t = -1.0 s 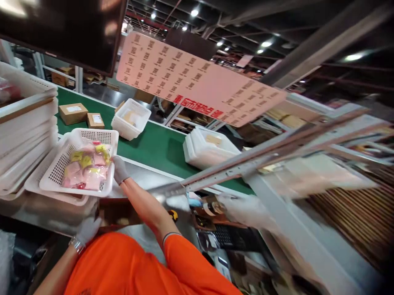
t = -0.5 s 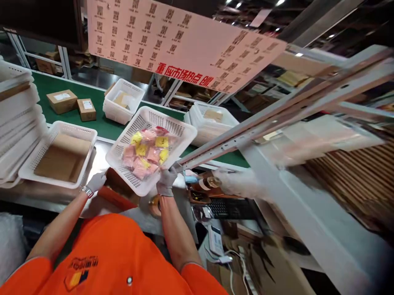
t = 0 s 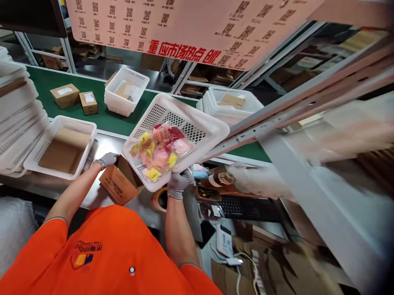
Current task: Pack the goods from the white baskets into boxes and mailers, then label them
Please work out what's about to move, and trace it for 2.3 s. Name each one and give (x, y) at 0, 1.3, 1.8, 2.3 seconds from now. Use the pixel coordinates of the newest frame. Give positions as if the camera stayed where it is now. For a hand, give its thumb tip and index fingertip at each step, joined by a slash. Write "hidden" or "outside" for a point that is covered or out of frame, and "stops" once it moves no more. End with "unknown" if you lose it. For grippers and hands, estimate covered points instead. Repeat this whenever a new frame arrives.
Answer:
white perforated plastic basket: (174, 141) (167, 140) (154, 137) (160, 137)
pile of pink and yellow packets: (159, 152) (144, 160) (139, 164) (136, 163)
bunch of pink and red packets: hidden (161, 138) (152, 138) (151, 143)
right hand: (172, 165)/(172, 169) (167, 174)/(169, 181) (162, 174)/(166, 184) (165, 175)/(168, 185)

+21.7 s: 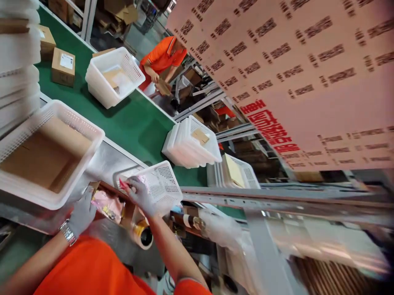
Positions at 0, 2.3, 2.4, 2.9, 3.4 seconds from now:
small open cardboard box: (110, 206) (121, 211) (120, 209) (119, 205) (120, 215)
bunch of pink and red packets: (139, 181) (139, 181) (139, 181) (152, 188) hidden
left hand: (91, 203)/(94, 189) (102, 199)/(106, 187) (101, 199)/(106, 187) (103, 194)/(107, 188) (106, 197)/(111, 194)

